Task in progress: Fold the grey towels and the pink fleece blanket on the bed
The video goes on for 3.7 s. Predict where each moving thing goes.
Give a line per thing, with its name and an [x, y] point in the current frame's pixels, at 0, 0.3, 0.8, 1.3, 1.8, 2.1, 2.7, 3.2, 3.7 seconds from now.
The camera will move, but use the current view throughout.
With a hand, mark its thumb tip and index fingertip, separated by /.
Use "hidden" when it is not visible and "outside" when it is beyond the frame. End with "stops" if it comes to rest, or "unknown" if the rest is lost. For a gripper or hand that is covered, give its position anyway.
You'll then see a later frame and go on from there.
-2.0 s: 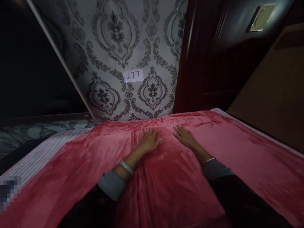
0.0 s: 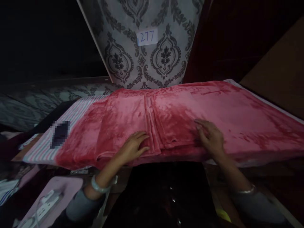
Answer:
left hand: [149, 146]/[151, 136] [145, 152]/[148, 141] [132, 130]/[136, 128] [134, 130]/[139, 128] [142, 151]/[152, 145] [143, 146]/[148, 138] [145, 134]/[147, 134] [147, 143]/[150, 141] [122, 146]/[122, 146]
right hand: [196, 127]/[191, 121] [163, 147]/[154, 143] [154, 146]/[151, 146] [152, 137]/[151, 137] [156, 142]/[151, 141] [157, 141]/[151, 140] [156, 142]/[152, 141] [157, 141]/[150, 137] [155, 141]/[153, 141]

